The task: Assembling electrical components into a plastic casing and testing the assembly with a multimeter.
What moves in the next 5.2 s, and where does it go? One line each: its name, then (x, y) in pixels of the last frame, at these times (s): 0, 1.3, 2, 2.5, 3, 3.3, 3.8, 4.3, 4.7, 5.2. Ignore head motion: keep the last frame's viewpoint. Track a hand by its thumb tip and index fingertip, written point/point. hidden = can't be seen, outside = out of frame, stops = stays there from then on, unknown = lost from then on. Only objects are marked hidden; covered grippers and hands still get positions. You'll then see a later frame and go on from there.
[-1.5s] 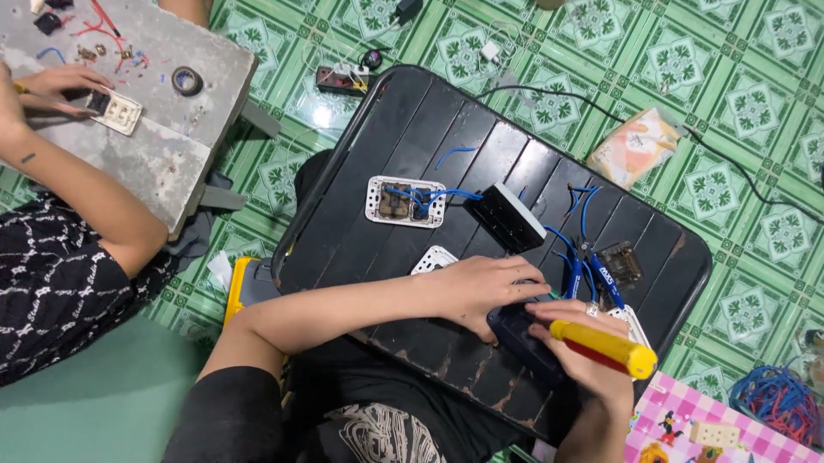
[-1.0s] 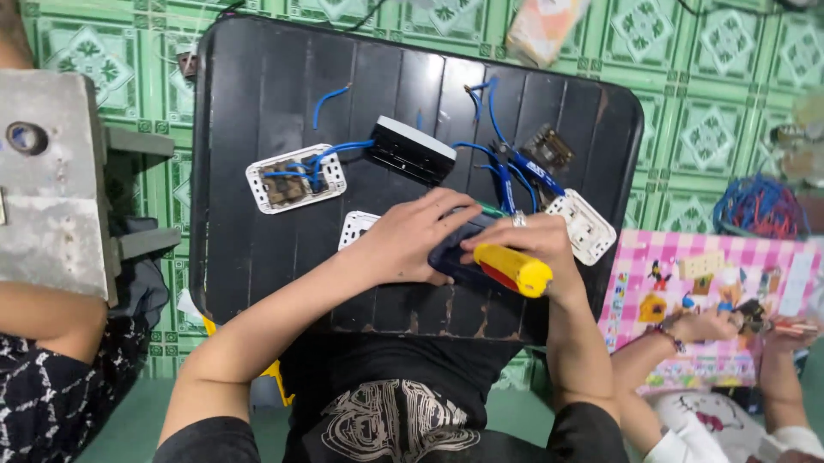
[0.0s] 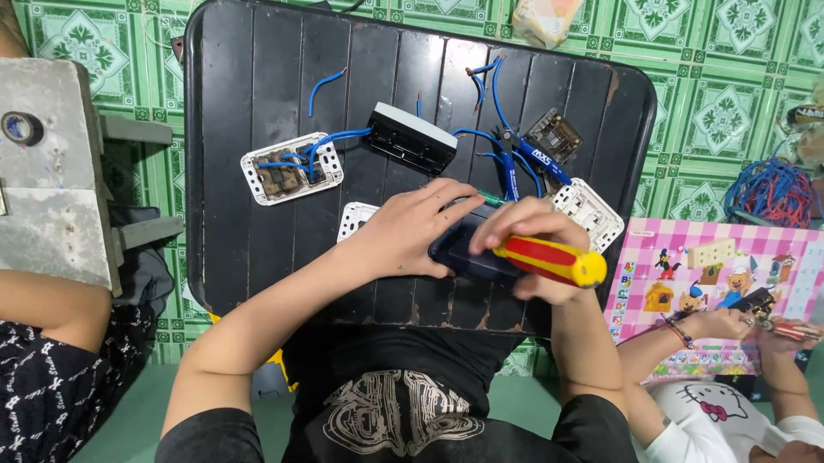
yellow and red screwdriver: (528, 253) (520, 279) (521, 266) (519, 273) (519, 269) (524, 268) (525, 307) (535, 283) (539, 275) (542, 253)
right hand: (507, 296)/(516, 235) (547, 304)/(508, 254) (517, 291)/(521, 251) (522, 300)/(503, 264) (531, 290)/(513, 252) (537, 294)/(518, 255) (530, 331)/(515, 314) (537, 320)/(521, 303) (574, 311)/(529, 276) (588, 280)/(546, 241)

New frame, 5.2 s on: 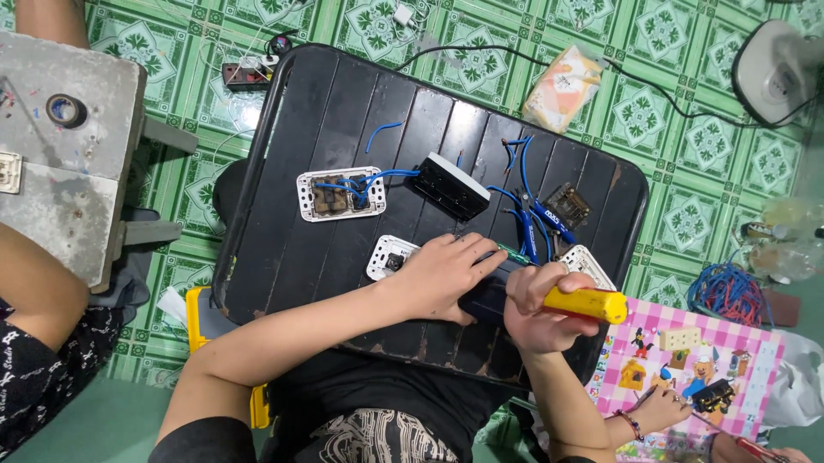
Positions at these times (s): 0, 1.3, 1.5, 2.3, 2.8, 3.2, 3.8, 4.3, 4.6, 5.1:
yellow and red screwdriver: (561, 300) (593, 273) (588, 279) (554, 259) (567, 270) (573, 268) (565, 263) (555, 258) (564, 262) (564, 264)
dark blue analog multimeter: (489, 295) (463, 240) (453, 221) (500, 226) (491, 205) (485, 202) (505, 221) (509, 226) (503, 246) (497, 252)
left hand: (468, 320)/(501, 257) (398, 204)/(456, 156) (380, 173)/(451, 153) (414, 214)/(475, 203) (415, 209)/(495, 220) (413, 224)/(493, 224) (444, 257)/(508, 211) (463, 274)/(502, 204) (482, 321)/(504, 219) (479, 317)/(502, 252)
right hand: (601, 329)/(566, 289) (644, 260)/(611, 248) (632, 291)/(597, 265) (560, 276)/(584, 252) (579, 287)/(590, 256) (586, 282)/(593, 252) (574, 270)/(583, 246) (566, 255)/(576, 238) (570, 240)/(563, 223) (568, 236)/(565, 224)

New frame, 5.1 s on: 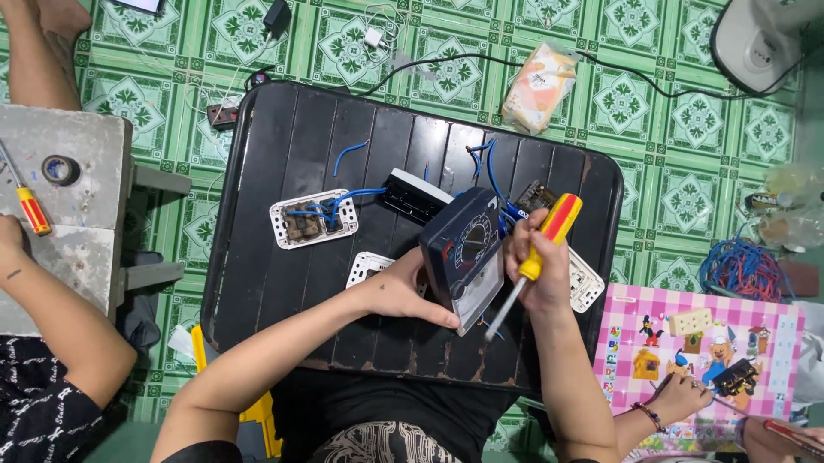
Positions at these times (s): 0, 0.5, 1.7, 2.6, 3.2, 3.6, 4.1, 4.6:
dark blue analog multimeter: (465, 257) (468, 259) (455, 252) (452, 246) stops
right hand: (534, 233)/(531, 222) (547, 230)/(544, 226) (576, 229)/(561, 227) (571, 229)/(556, 227) (568, 232)/(555, 229) (555, 230)/(549, 225) stops

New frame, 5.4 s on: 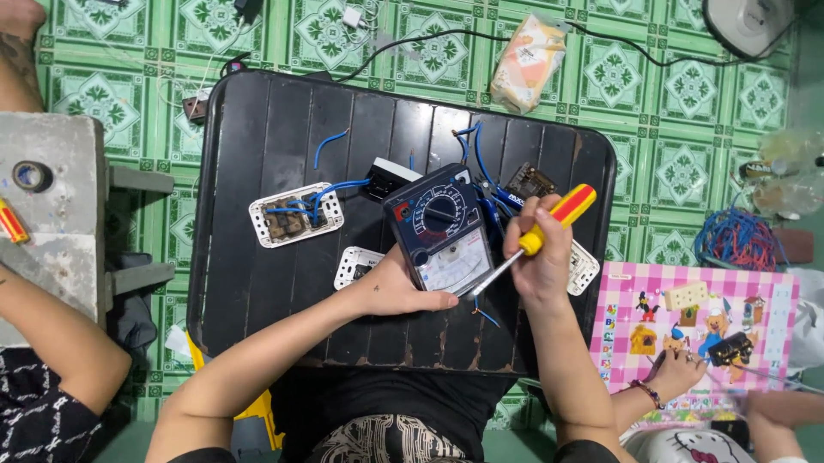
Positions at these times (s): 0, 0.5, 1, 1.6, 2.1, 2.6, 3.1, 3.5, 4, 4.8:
yellow and red screwdriver: (534, 239) (535, 238) (541, 238) (530, 235) (533, 236) (580, 233) (582, 240) (588, 244) (569, 254) (557, 260)
dark blue analog multimeter: (440, 233) (443, 234) (445, 235) (448, 233) (454, 235) (471, 290) (485, 317) (479, 315) (467, 307) (459, 317)
left hand: (455, 299)/(455, 229) (454, 300)/(458, 232) (457, 303)/(458, 235) (457, 304)/(463, 243) (458, 307)/(464, 249) (459, 356)/(475, 248) (450, 344)/(491, 271) (442, 342)/(488, 271) (427, 337)/(489, 271) (438, 349)/(470, 275)
right hand: (539, 209)/(543, 209) (536, 210)/(535, 206) (544, 210)/(544, 208) (540, 206)/(540, 210) (563, 205)/(539, 206) (629, 215)/(587, 209) (629, 213)/(589, 208) (636, 219)/(590, 217) (618, 230)/(570, 228) (594, 244)/(550, 234)

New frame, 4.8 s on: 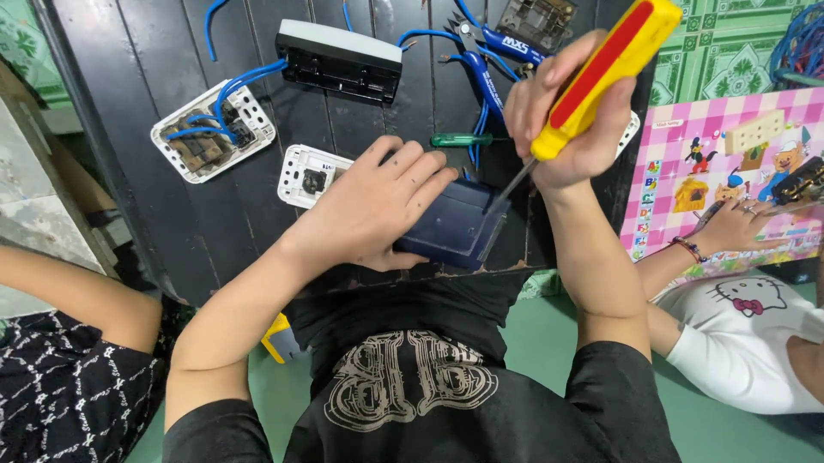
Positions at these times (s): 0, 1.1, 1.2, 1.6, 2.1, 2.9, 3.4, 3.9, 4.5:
yellow and red screwdriver: (561, 129) (575, 157) (574, 163) (560, 153) (543, 107) (490, 238) (606, 302) (523, 257) hidden
dark blue analog multimeter: (445, 221) (461, 215) (458, 213) (453, 210) (421, 222) (436, 204) (578, 303) hidden hidden
left hand: (427, 261)/(451, 167) (496, 264)/(506, 254) (492, 262)/(503, 251) (493, 261)/(498, 250) (348, 259)/(355, 238) (311, 228)/(298, 204) (305, 226)/(304, 221) (329, 216)/(331, 208) (346, 217)/(344, 209)
right hand: (621, 91)/(551, 87) (615, 124)/(532, 113) (615, 135)/(533, 116) (570, 148)/(521, 134) (499, 108)/(512, 74) (431, 252)/(485, 223) (588, 323)/(574, 302) (513, 258)/(511, 266) (523, 234)/(517, 241)

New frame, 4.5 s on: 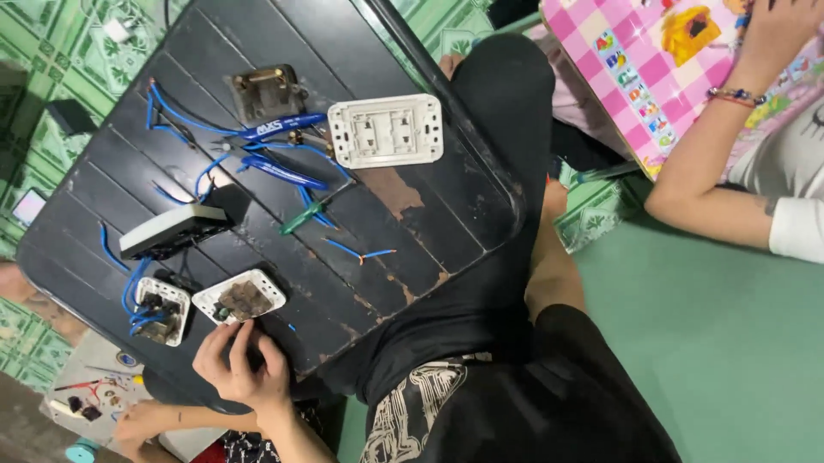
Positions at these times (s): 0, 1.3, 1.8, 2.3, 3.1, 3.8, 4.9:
yellow and red screwdriver: hidden (519, 275) (209, 228) (249, 219) (259, 238) (250, 188) (279, 188)
white socket plate with black switch, no wires: (239, 300) (229, 292) (221, 274) (183, 294) (204, 287) (217, 300) (236, 303)
grey and black socket block: (175, 231) (175, 231) (175, 231) (175, 231) (175, 231) (175, 231) (220, 268)
left hand: (249, 329)/(250, 320) (226, 312)/(193, 297) (235, 291)/(201, 283) (181, 322)/(170, 309) (193, 308)/(178, 317) (189, 327)/(197, 319) (201, 297)/(200, 295)
right hand: (541, 175)/(543, 184) (557, 336)/(544, 236) (193, 244)/(220, 197) (241, 217)/(255, 196) (254, 236)/(263, 224) (247, 175)/(253, 166) (294, 165)/(274, 167)

